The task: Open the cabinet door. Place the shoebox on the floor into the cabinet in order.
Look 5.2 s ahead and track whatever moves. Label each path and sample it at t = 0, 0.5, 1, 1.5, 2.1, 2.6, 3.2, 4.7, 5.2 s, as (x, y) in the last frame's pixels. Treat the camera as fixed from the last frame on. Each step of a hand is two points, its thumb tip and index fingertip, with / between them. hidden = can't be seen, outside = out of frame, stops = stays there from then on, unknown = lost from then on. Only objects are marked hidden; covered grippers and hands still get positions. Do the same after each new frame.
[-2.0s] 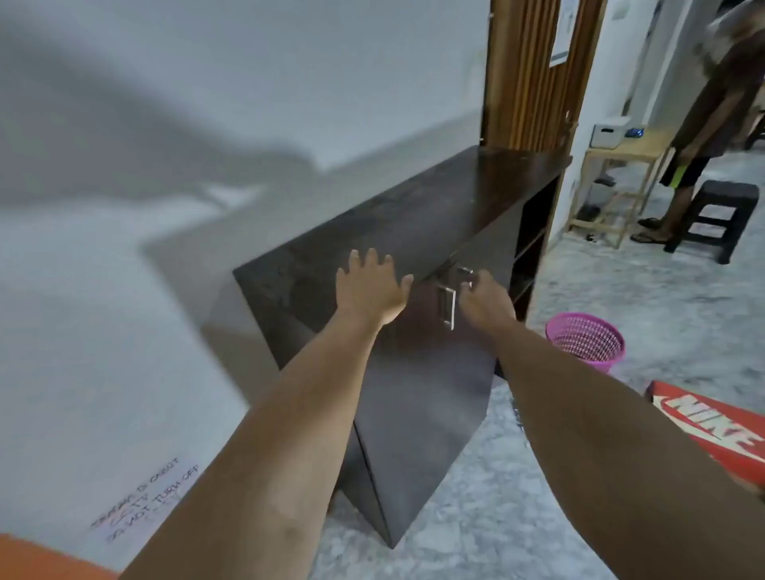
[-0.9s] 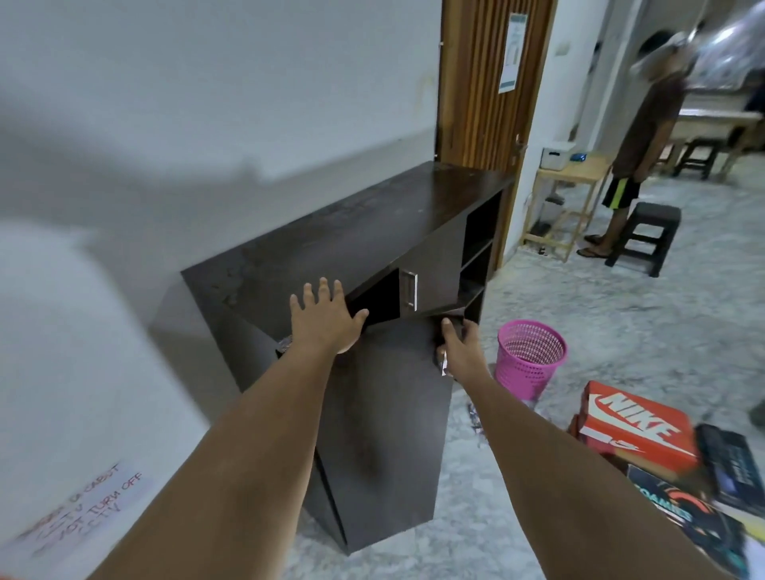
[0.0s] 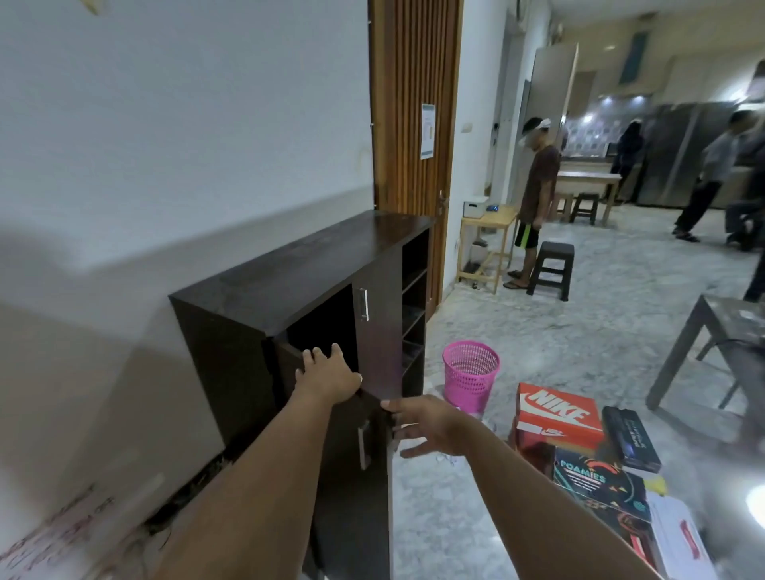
dark cabinet door, right leaf: (380, 325) (380, 325) (390, 296) (414, 315) (447, 310) (448, 311) (450, 310) (433, 395) (433, 395)
left hand: (353, 377)/(330, 344) (358, 305)/(345, 297) (350, 274)/(335, 266) (350, 274)/(335, 266) (352, 274)/(335, 266) (352, 273)/(335, 266) (365, 283)/(344, 268) (582, 449)/(566, 446) (567, 469)/(560, 472)
right hand: (383, 410)/(381, 418) (398, 334)/(403, 342) (359, 298)/(366, 294) (397, 297)/(412, 301) (463, 287)/(485, 277) (459, 273)/(491, 270) (473, 283)/(499, 278) (622, 469)/(635, 483) (624, 496)/(642, 509)

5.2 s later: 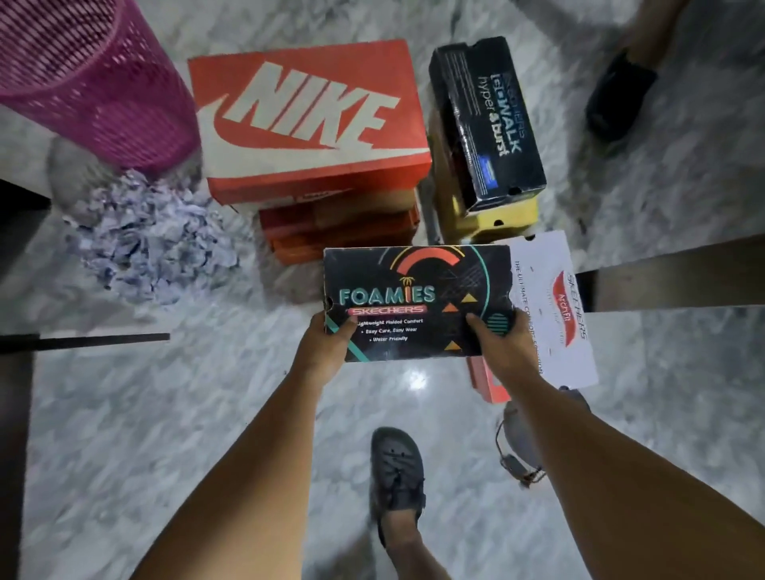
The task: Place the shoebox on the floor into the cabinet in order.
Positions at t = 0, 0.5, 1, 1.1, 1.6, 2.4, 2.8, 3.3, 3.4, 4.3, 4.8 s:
black Foamies shoebox: (421, 301) (267, 436) outside outside outside outside stops
tan shoebox with diamond logo: hidden (413, 294) (413, 294) (413, 294) (413, 294) (413, 294) (413, 294) (398, 296) (396, 303) (108, 458) outside
left hand: (354, 317)/(342, 317) (150, 544)/(152, 535) outside outside outside (6, 513)/(17, 527) (215, 394)/(209, 393) (352, 344)/(340, 315) (347, 344)/(335, 318) (49, 521)/(65, 511) outside
right hand: (472, 317)/(502, 313) (311, 451)/(347, 412) (1, 567)/(26, 516) outside outside (52, 479)/(37, 452) (253, 348)/(255, 333) (439, 323)/(466, 309) (436, 330)/(461, 315) (155, 443)/(162, 418) outside

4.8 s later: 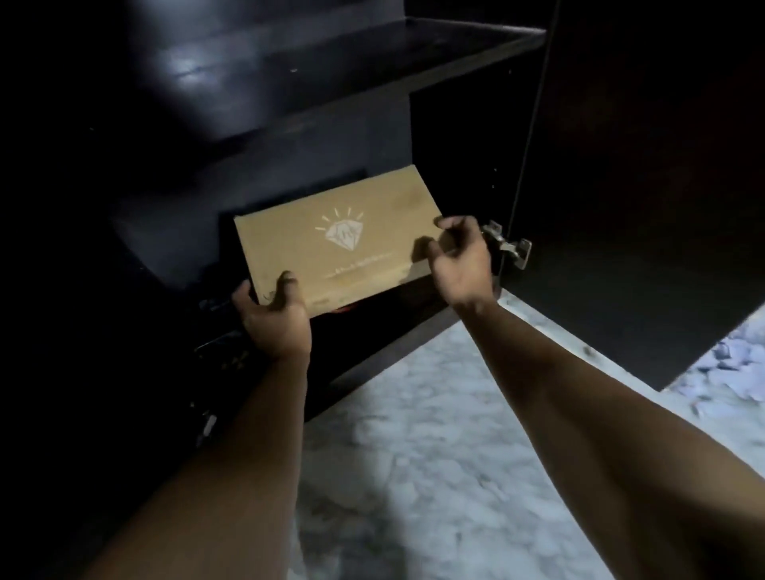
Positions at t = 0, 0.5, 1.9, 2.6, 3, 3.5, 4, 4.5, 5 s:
tan shoebox with diamond logo: (342, 242) (258, 251) hidden hidden (277, 281) stops
dark Onitsuka Tiger shoebox: outside outside outside outside (708, 513) (463, 372) (318, 259) (231, 214) (240, 231)
left hand: (288, 280)/(257, 287) (250, 278)/(198, 298) outside outside (576, 453)/(542, 455) (370, 387)/(367, 394) (199, 309)/(213, 319) (174, 264)/(95, 265) (252, 289)/(226, 291)
right hand: (426, 248)/(437, 228) (323, 266)/(304, 230) outside outside outside (535, 376)/(567, 361) (427, 243)/(440, 216) (315, 216)/(331, 184) (307, 258)/(336, 216)

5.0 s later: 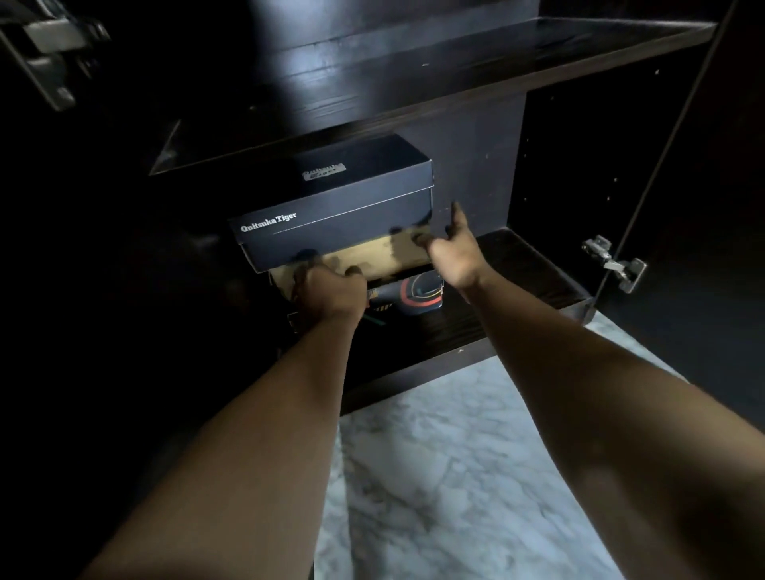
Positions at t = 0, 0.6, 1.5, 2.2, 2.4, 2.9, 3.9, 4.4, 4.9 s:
white Skechers Arch Fit shoebox: hidden hidden hidden outside outside (541, 360) (483, 247) (479, 254) (479, 254)
left hand: (354, 265)/(329, 265) outside unknown
right hand: (408, 244)/(440, 208) outside unknown

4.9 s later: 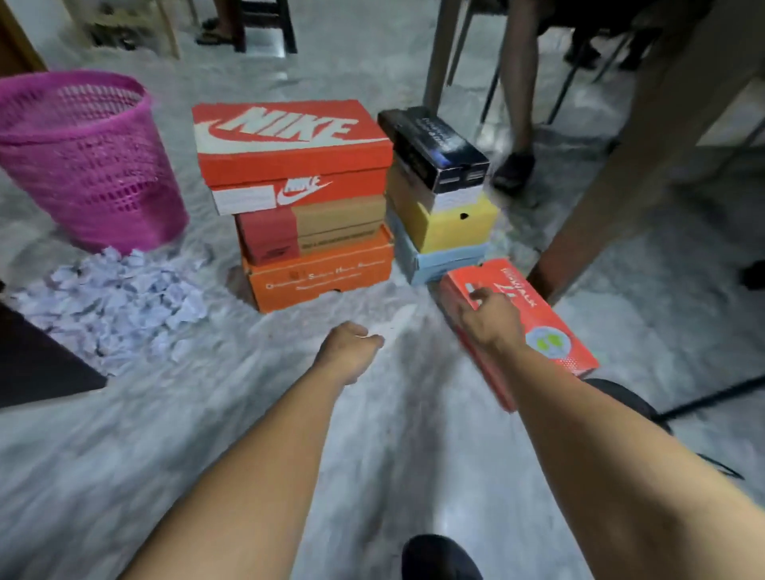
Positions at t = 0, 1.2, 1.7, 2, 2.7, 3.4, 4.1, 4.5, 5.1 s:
red-orange GoWalk 4 shoebox: (524, 329) (273, 425) outside outside outside outside stops
orange Nike shoebox: (293, 149) (293, 149) (293, 149) (293, 149) (293, 149) (293, 149) (303, 152) (304, 165) (317, 153)
left hand: (383, 335)/(370, 333) (252, 449)/(243, 441) outside outside outside outside (251, 172)/(222, 173) (231, 128)/(194, 151) (234, 159)/(215, 153)
right hand: (459, 301)/(469, 303) (332, 448)/(329, 408) (25, 515)/outside outside outside outside (392, 156)/(394, 154) (374, 133)/(387, 143) (411, 136)/(415, 151)

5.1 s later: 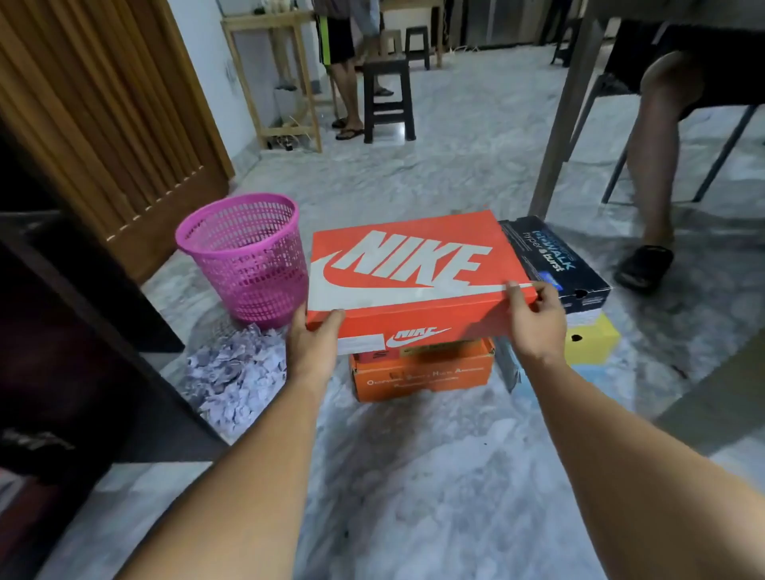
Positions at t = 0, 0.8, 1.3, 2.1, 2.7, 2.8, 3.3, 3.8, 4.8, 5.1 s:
tan and red Skechers Performance shoebox: (412, 352) (412, 352) (412, 352) (412, 352) (412, 352) (412, 352) (412, 352) (404, 331) outside outside

